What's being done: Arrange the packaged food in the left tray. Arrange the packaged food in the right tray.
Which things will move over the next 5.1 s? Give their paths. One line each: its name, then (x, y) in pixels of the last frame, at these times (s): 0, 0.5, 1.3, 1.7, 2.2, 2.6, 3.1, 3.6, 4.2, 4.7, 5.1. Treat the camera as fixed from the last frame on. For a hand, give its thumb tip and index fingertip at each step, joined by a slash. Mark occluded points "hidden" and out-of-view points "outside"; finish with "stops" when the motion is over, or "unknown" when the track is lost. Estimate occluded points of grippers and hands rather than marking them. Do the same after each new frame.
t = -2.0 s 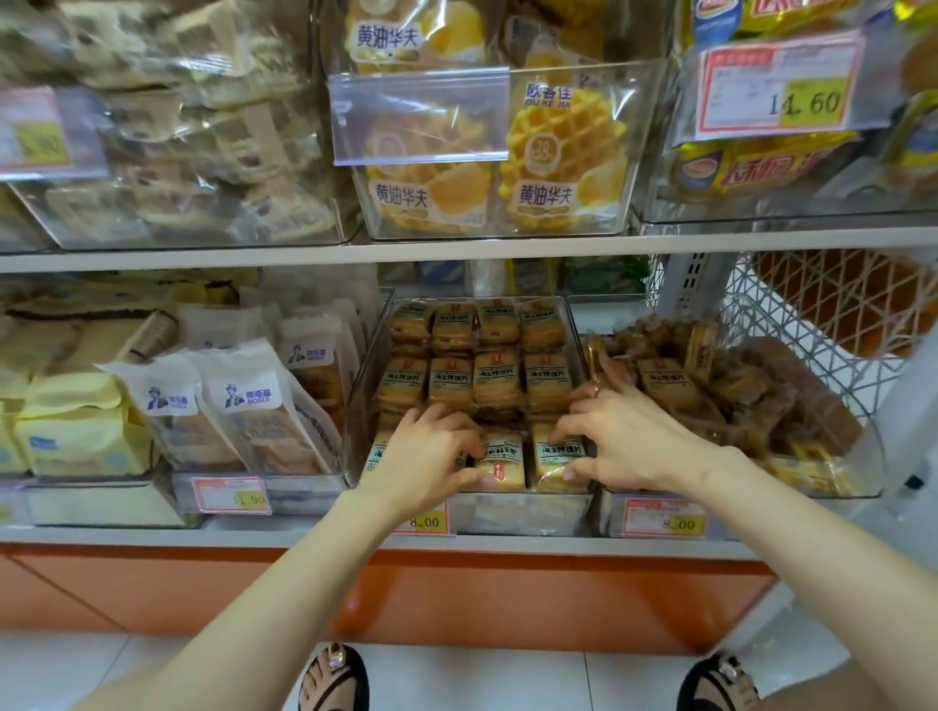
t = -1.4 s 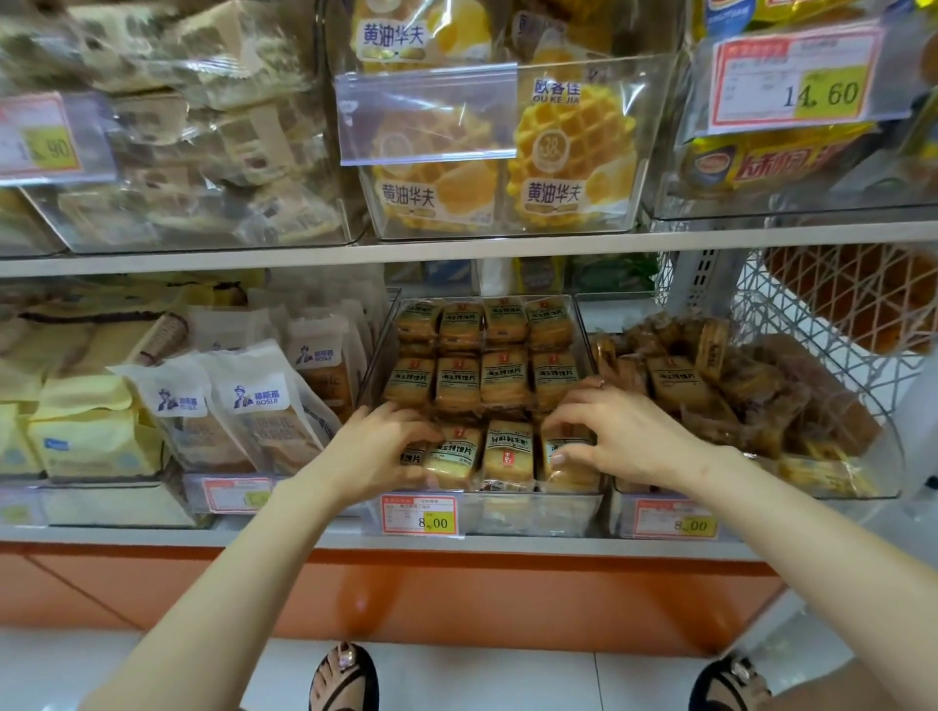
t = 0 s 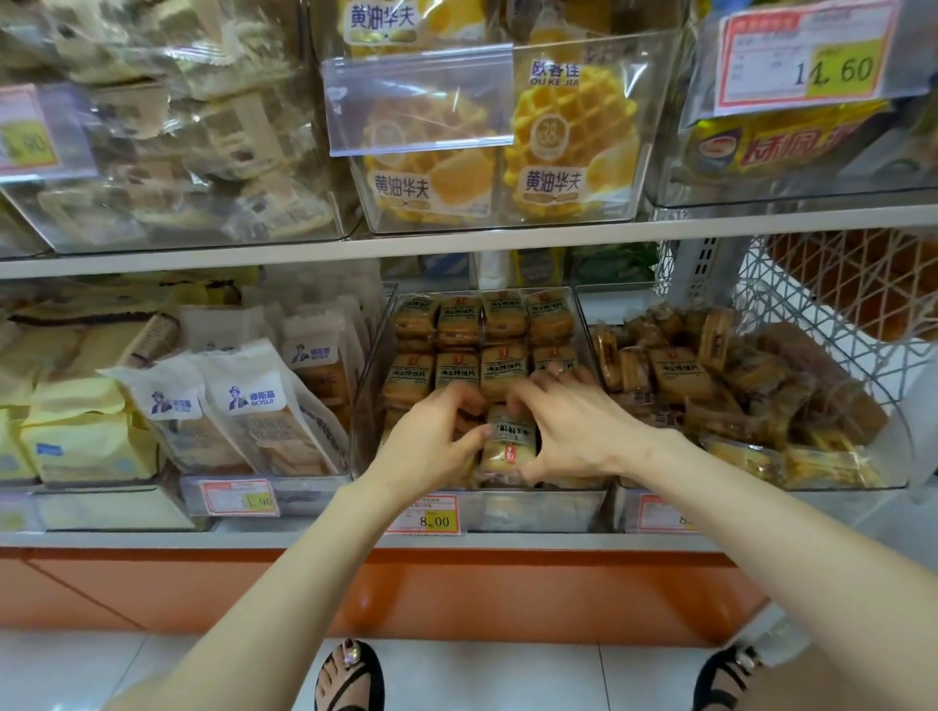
toast-slice packet with pale green label: (509, 444) (502, 377) (499, 438) (511, 457) (510, 456) (508, 453) (520, 457) stops
left hand: (494, 423)/(485, 395) (485, 375)/(474, 340) (430, 383)/(418, 372) (412, 421)/(418, 404) (455, 468)/(459, 424) (468, 468)/(464, 418) (519, 396)/(511, 372) (653, 352)/(642, 318) (711, 388)/(657, 340) (684, 360)/(681, 327) (625, 348)/(624, 322)
right hand: (510, 472)/(516, 412) (567, 408)/(534, 326) (500, 465)/(488, 390) (512, 477)/(488, 428) (517, 478)/(497, 431) (510, 462)/(493, 425) (627, 366)/(609, 348) (722, 392)/(710, 369) (764, 388)/(748, 365) (696, 402)/(690, 347) (687, 392)/(681, 336)

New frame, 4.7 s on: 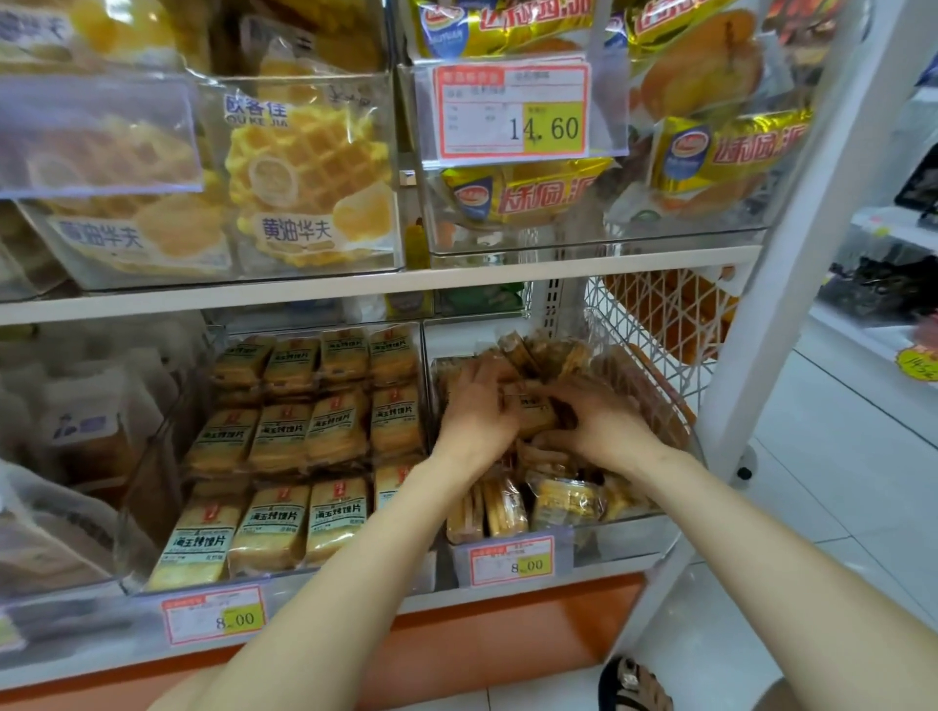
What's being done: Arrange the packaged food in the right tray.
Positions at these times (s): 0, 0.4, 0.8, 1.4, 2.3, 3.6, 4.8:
toast-slice packet with cream label: (531, 409) (532, 407) (553, 361) (583, 383) (573, 392) stops
toast-slice packet with cream label: hidden hidden hidden hidden (521, 379) (584, 453) (576, 448)
left hand: (516, 396)/(515, 362) (462, 387)/(462, 359) (499, 415)/(486, 364) (488, 382)/(480, 363) (446, 396)/(479, 378) (560, 406)/(544, 419) (473, 398)/(474, 337)
right hand: (534, 436)/(528, 380) (526, 427)/(519, 369) (554, 381)/(557, 346) (594, 380)/(593, 351) (525, 368)/(520, 358) (604, 472)/(584, 404) (546, 406)/(542, 350)

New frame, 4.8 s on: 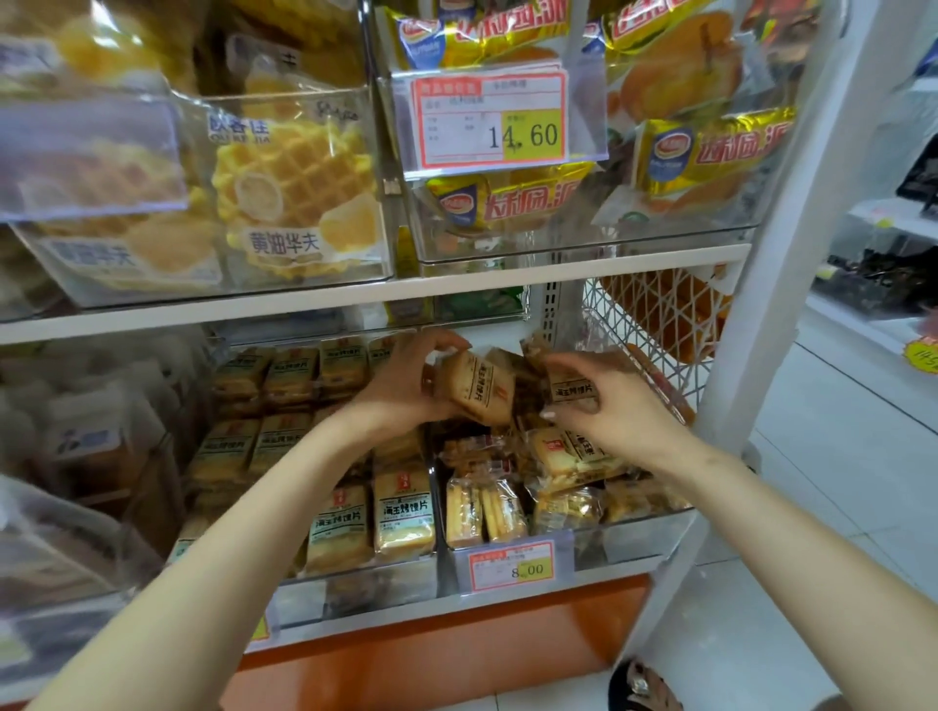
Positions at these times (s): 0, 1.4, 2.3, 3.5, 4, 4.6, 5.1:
toast-slice packet with red logo: (476, 387) (529, 342) (416, 356) (391, 349) (402, 350) (447, 354) (480, 376)
toast-slice packet with red logo: hidden hidden hidden (459, 373) (466, 370) (554, 348) (593, 362)
left hand: (469, 403)/(469, 342) (438, 333)/(436, 344) (417, 350)/(415, 353) (383, 336)/(382, 339) (393, 339)/(386, 340) (436, 349)/(429, 344) (474, 354)/(449, 328)
right hand: (543, 409)/(537, 353) (515, 377)/(535, 307) (467, 375)/(454, 309) (482, 365)/(482, 342) (474, 392)/(476, 357) (551, 373)/(556, 317) (588, 383)/(603, 324)

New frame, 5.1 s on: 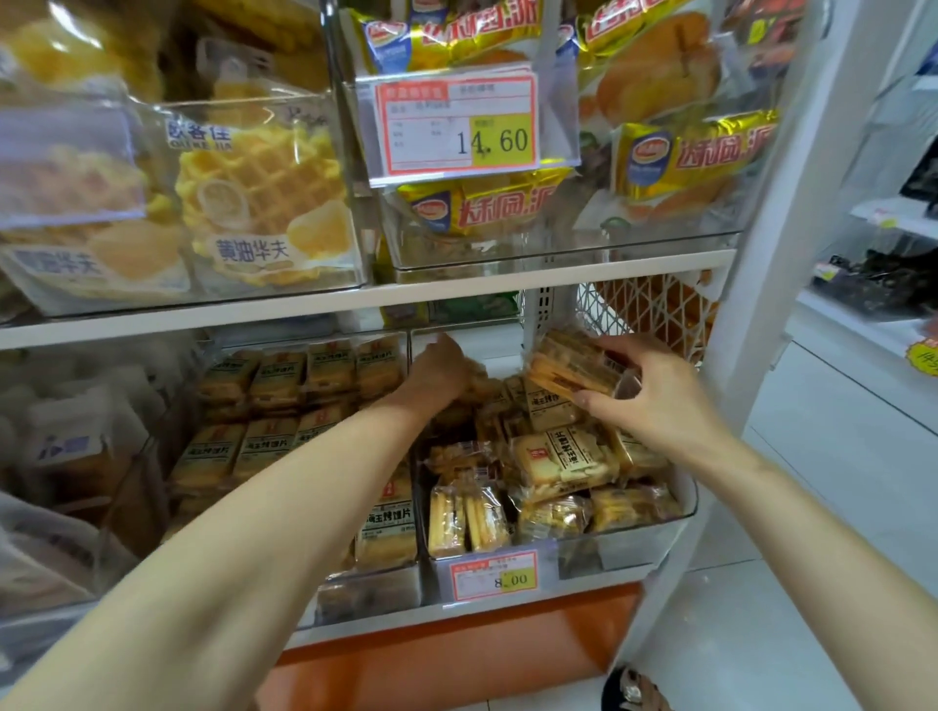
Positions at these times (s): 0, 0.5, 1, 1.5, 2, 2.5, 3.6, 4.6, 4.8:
toast-slice packet with cream label: (550, 406) (550, 406) (550, 406) (550, 406) (550, 406) (548, 394) (551, 395) (561, 386) (558, 388)
toast-slice packet with red logo: (469, 381) (452, 395) hidden hidden hidden hidden (450, 396) (443, 370) (441, 370)
toast-slice packet with red logo: (577, 369) (573, 373) (551, 373) (479, 342) (506, 370) (496, 363) (494, 382) stops
left hand: (462, 359)/(438, 333) (462, 391)/(465, 388) (498, 409)/(509, 345) (473, 362)/(459, 358) (498, 374)/(494, 376) (495, 348)/(468, 345) (485, 378)/(488, 367) (458, 340)/(448, 336) (448, 353)/(446, 322)
right hand: (573, 391)/(589, 330) (572, 397)/(585, 333) (553, 385)/(558, 341) (513, 389)/(543, 304) (515, 424)/(531, 327) (574, 396)/(569, 358) (584, 394)/(570, 377) stops

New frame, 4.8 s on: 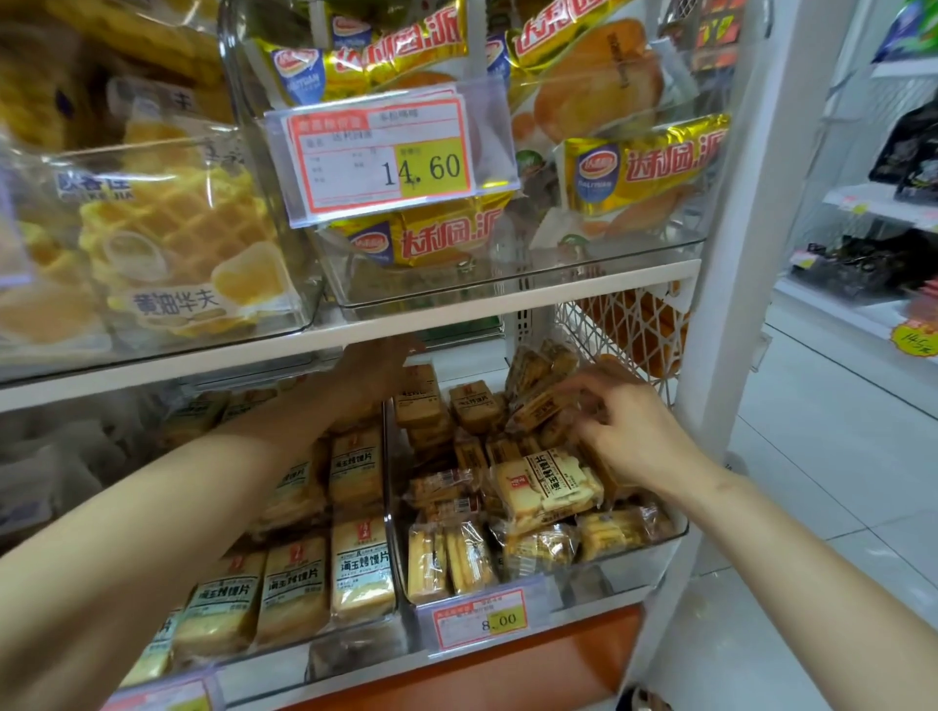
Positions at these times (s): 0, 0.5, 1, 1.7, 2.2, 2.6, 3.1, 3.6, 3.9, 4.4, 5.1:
toast-slice packet with red logo: (473, 403) (473, 403) (478, 404) (486, 405) (450, 411) (472, 472) (491, 359) (471, 388) stops
clear-wrapped toast-slice packet: (441, 487) (441, 487) (441, 487) (441, 487) (441, 487) (441, 487) (441, 487) (441, 487) (441, 487) (437, 461) (425, 406)
left hand: (425, 377)/(421, 344) (421, 419)/(416, 378) (550, 419)/(534, 382) (453, 377)/(454, 380) (416, 388)/(413, 389) (460, 413)/(442, 402) (382, 407)/(374, 400) (386, 413)/(391, 401) (410, 424)/(409, 404) (376, 412)/(379, 401) (416, 398)/(414, 390)
right hand: (563, 409)/(548, 388) (563, 410)/(548, 389) (567, 417)/(550, 395) (503, 428)/(486, 349) (443, 472)/(462, 346) (472, 525)/(431, 398) (484, 404)/(489, 342) (474, 413)/(472, 357) (453, 464)/(444, 444) (443, 445)/(441, 439) (441, 435)/(424, 353)

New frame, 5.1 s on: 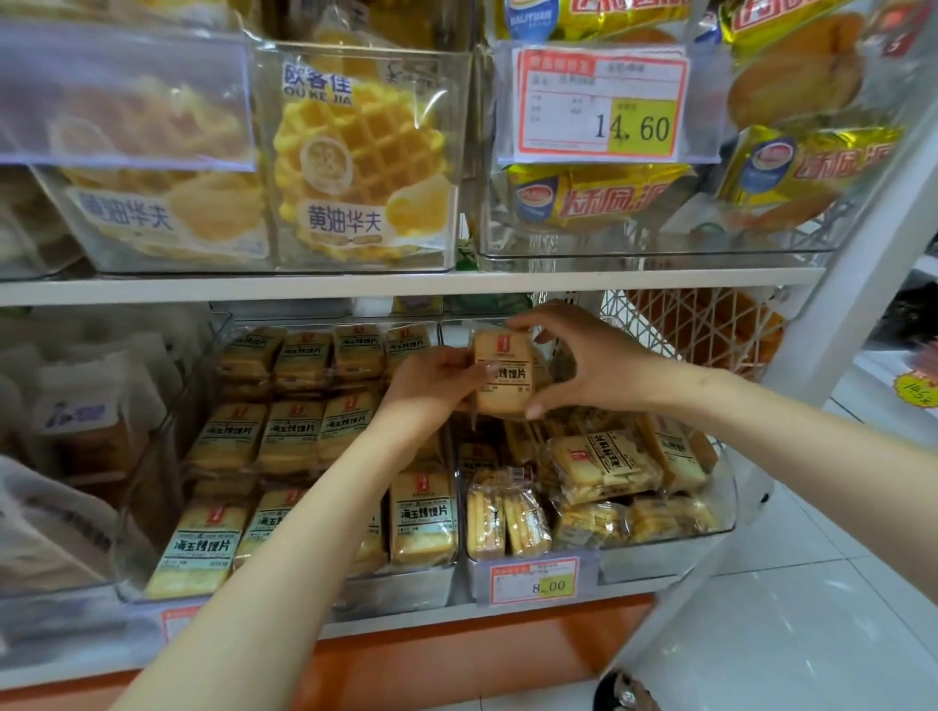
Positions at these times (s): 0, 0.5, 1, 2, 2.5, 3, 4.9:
clear-wrapped toast-slice packet: (503, 372) (492, 420) (485, 431) hidden hidden (490, 445) (484, 430)
left hand: (496, 363)/(489, 356) (449, 349)/(438, 337) (440, 358)/(453, 347) unknown
right hand: (518, 403)/(505, 321) (506, 442)/(489, 394) (522, 391)/(497, 375) (588, 424)/(562, 421) (592, 495)/(565, 420) (592, 485)/(569, 415) (594, 481)/(570, 415)

